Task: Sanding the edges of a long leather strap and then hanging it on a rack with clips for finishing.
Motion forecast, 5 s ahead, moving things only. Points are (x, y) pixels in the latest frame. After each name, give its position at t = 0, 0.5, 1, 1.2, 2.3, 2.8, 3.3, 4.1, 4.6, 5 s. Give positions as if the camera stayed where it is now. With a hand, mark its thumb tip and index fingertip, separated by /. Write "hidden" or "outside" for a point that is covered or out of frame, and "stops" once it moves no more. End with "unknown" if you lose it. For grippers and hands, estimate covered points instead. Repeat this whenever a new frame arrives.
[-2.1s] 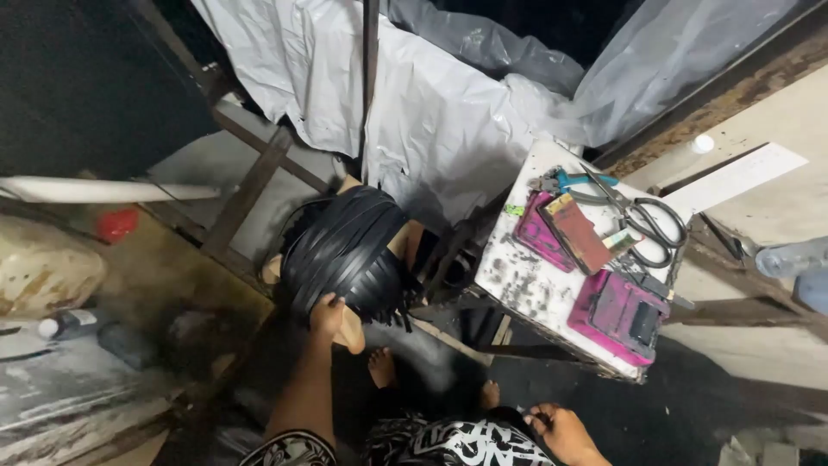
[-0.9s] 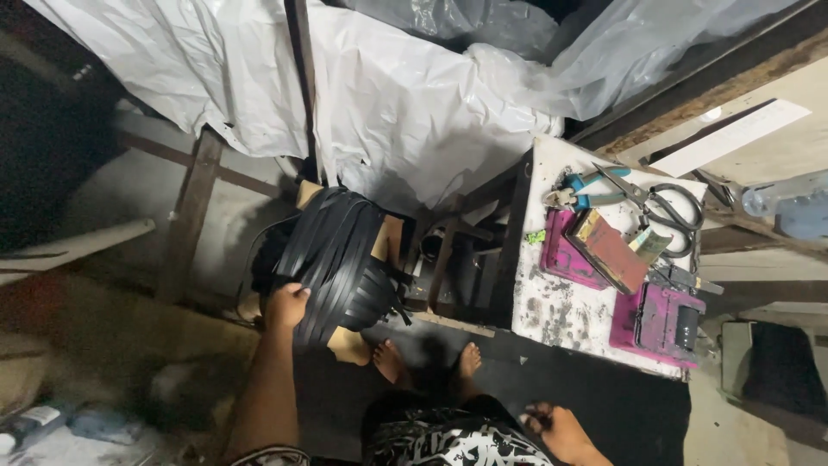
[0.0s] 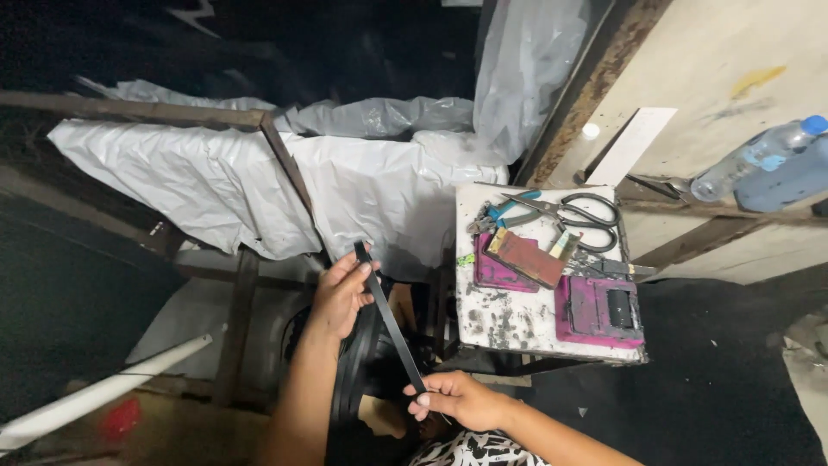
long black leather strap: (382, 306) (464, 246) (538, 256) (546, 254) (520, 267) (525, 282) (525, 301) (553, 290) (552, 299) (543, 298)
reddish-brown sanding block: (527, 258) (527, 258) (527, 258) (527, 258) (540, 258) (659, 334) (585, 391) (573, 375) (555, 430) (588, 393)
left hand: (366, 266)/(369, 247) (456, 153)/(458, 145) (534, 198)/(532, 199) (504, 296)/(508, 309) (480, 411)/(484, 383) (521, 422)/(515, 375) (534, 439)/(515, 391) (513, 424)/(522, 373) (511, 432)/(526, 385) (514, 450)/(526, 388)
right hand: (423, 398)/(406, 391) (483, 405)/(462, 391) (529, 377)/(516, 372) (539, 368)/(525, 365) (560, 285)/(565, 258) (720, 345)/(669, 337) (613, 429)/(599, 387) (584, 412)/(598, 385) outside/(587, 433) (604, 429)/(609, 394)

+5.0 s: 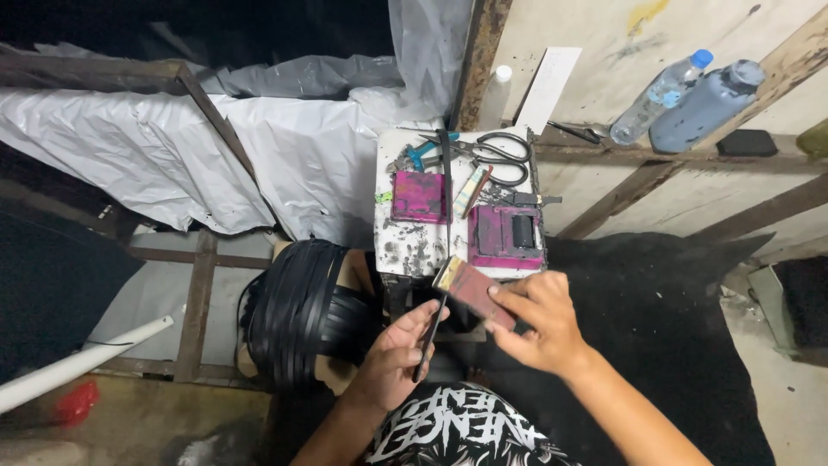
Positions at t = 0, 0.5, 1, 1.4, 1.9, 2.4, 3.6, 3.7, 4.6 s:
long black leather strap: (449, 220) (453, 232) (453, 245) (452, 248) (441, 249) (445, 256) stops
reddish-brown sanding block: (476, 293) (452, 356) (439, 367) (447, 347) (472, 308) (433, 360) (461, 299) (432, 375) (461, 314)
left hand: (418, 354)/(439, 306) (420, 335)/(436, 296) (396, 362)/(435, 317) (415, 377)/(430, 334) (420, 357)/(430, 309) (405, 378)/(425, 319) (414, 369)/(432, 314) (390, 343)/(429, 316) (419, 359)/(428, 331)
right hand: (489, 323)/(494, 291) (477, 380)/(471, 353) (464, 395)/(460, 368) (476, 369)/(472, 345) (486, 336)/(488, 309) (461, 383)/(456, 356) (477, 329)/(480, 301) (456, 401)/(450, 371) (478, 345)/(479, 316)

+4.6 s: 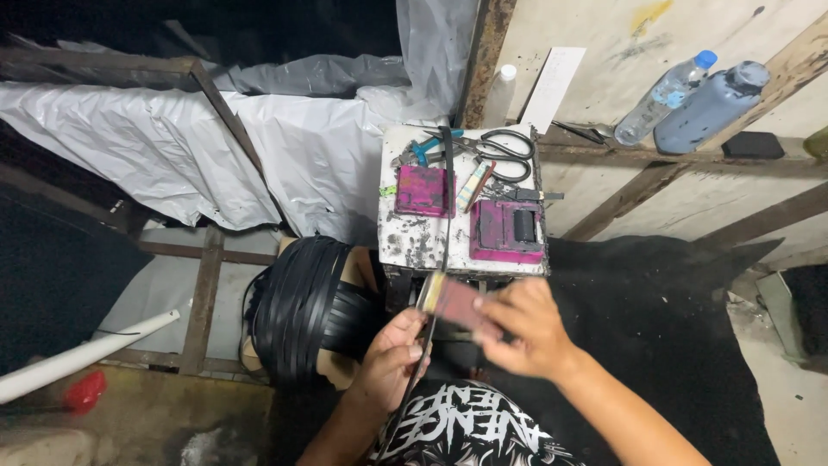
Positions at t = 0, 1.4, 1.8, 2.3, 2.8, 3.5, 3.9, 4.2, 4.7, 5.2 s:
long black leather strap: (448, 246) (452, 244) (453, 266) (455, 265) (437, 309) (443, 311) (434, 321) (435, 330) (434, 329) (443, 291)
reddish-brown sanding block: (461, 304) (472, 293) (453, 332) (461, 313) (475, 287) (481, 287) (472, 300) (466, 305) (473, 297) (446, 349)
left hand: (419, 350)/(429, 323) (426, 347)/(436, 300) (419, 361)/(432, 324) (413, 371)/(430, 333) (422, 344)/(434, 301) (413, 367)/(433, 317) (423, 346)/(439, 304) (421, 361)/(441, 315) (418, 355)/(436, 317) (403, 347)/(435, 301)
right hand: (478, 335)/(479, 306) (484, 320)/(487, 292) (476, 361)/(474, 333) (485, 341)/(482, 314) (488, 312)/(490, 287) (493, 311)/(497, 286) (485, 327)/(489, 300) (484, 335)/(484, 304) (488, 327)/(490, 299) (471, 377)/(465, 349)

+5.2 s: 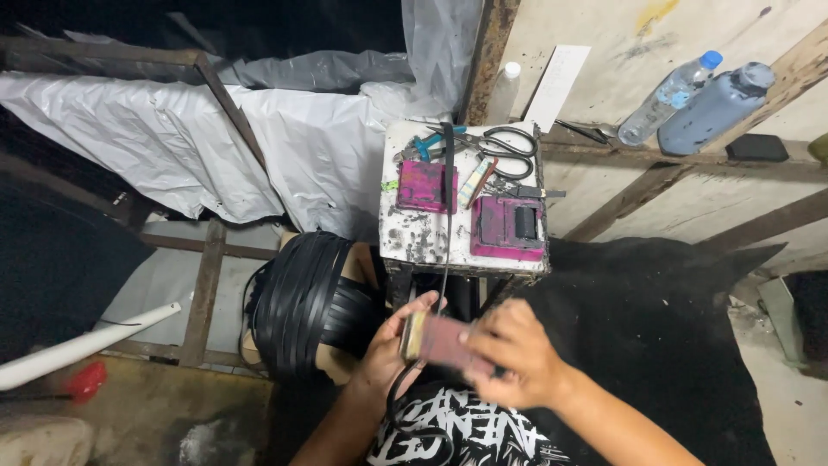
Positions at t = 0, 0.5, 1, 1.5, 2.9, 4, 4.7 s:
long black leather strap: (444, 285) (434, 319) (432, 334) (447, 290) (438, 297) (441, 287) (420, 329)
reddish-brown sanding block: (446, 342) (469, 288) (466, 300) (447, 359) (440, 353) (452, 328) (460, 291)
left hand: (404, 339)/(436, 295) (414, 359)/(437, 307) (422, 322)/(434, 313) (405, 340)/(438, 297) (410, 338)/(432, 301) (423, 338)/(432, 296) (410, 362)/(424, 306)
right hand: (471, 370)/(465, 342) (483, 316)/(487, 288) (481, 329)/(485, 301) (469, 382)/(463, 355) (466, 374)/(459, 350) (474, 352)/(469, 325) (475, 318)/(475, 291)

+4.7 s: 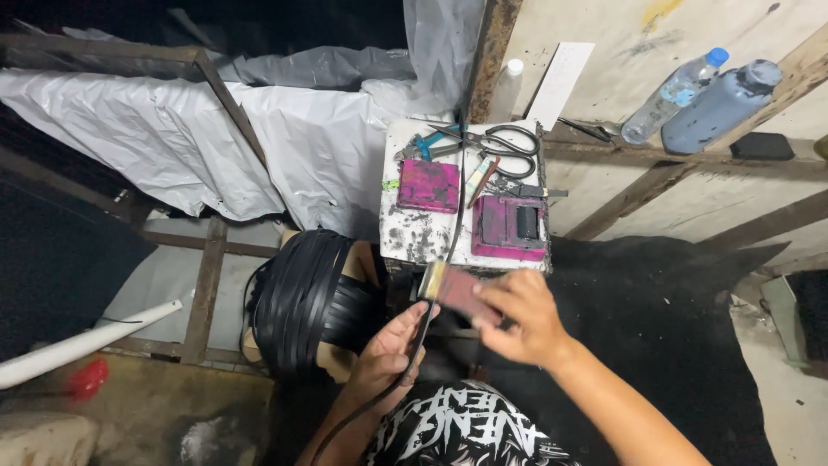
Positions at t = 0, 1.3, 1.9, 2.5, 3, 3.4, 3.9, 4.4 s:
long black leather strap: (422, 330) (426, 308) (420, 329) (423, 337) (418, 334) (420, 334) (420, 322) (412, 358)
reddish-brown sanding block: (462, 293) (439, 359) (466, 295) (456, 302) (465, 282) (469, 282) (429, 362) (443, 332)
left hand: (411, 363)/(426, 307) (414, 333)/(426, 295) (414, 334)/(424, 308) (412, 355)/(432, 313) (409, 342)/(426, 307) (416, 341)/(427, 294) (385, 344)/(422, 304) (417, 345)/(424, 294)
right hand: (477, 320)/(477, 292) (460, 381)/(454, 357) (480, 321)/(481, 294) (477, 330)/(473, 303) (478, 311)/(480, 283) (478, 311)/(484, 283) (452, 379)/(444, 357) (465, 356)/(460, 329)

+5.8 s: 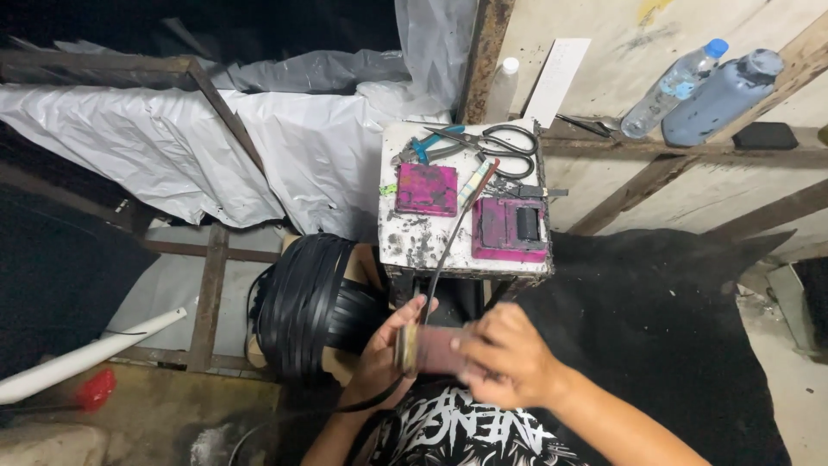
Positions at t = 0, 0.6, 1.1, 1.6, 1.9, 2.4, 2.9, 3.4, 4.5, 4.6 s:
long black leather strap: (391, 390) (397, 376) (373, 394) (371, 406) (359, 396) (366, 409) (368, 411) (374, 422) stops
reddish-brown sanding block: (439, 351) (457, 292) (440, 348) (472, 270) (438, 337) (472, 277) (471, 284) (455, 335) (449, 359) (452, 338)
left hand: (418, 344)/(424, 300) (415, 327)/(423, 308) (402, 321)/(425, 288) (421, 346)/(432, 296) (393, 319)/(426, 294) (415, 345)/(430, 292) (422, 339)/(433, 305) (424, 350)/(435, 293) (401, 340)/(439, 295) (425, 357)/(437, 297)
right hand: (462, 372)/(456, 348) (472, 320)/(472, 291) (461, 369)/(452, 343) (482, 296)/(486, 270) (461, 362)/(456, 334) (483, 306)/(487, 279) (483, 310)/(486, 285) (476, 366)/(474, 334) (476, 385)/(467, 353) (483, 358)/(476, 333)

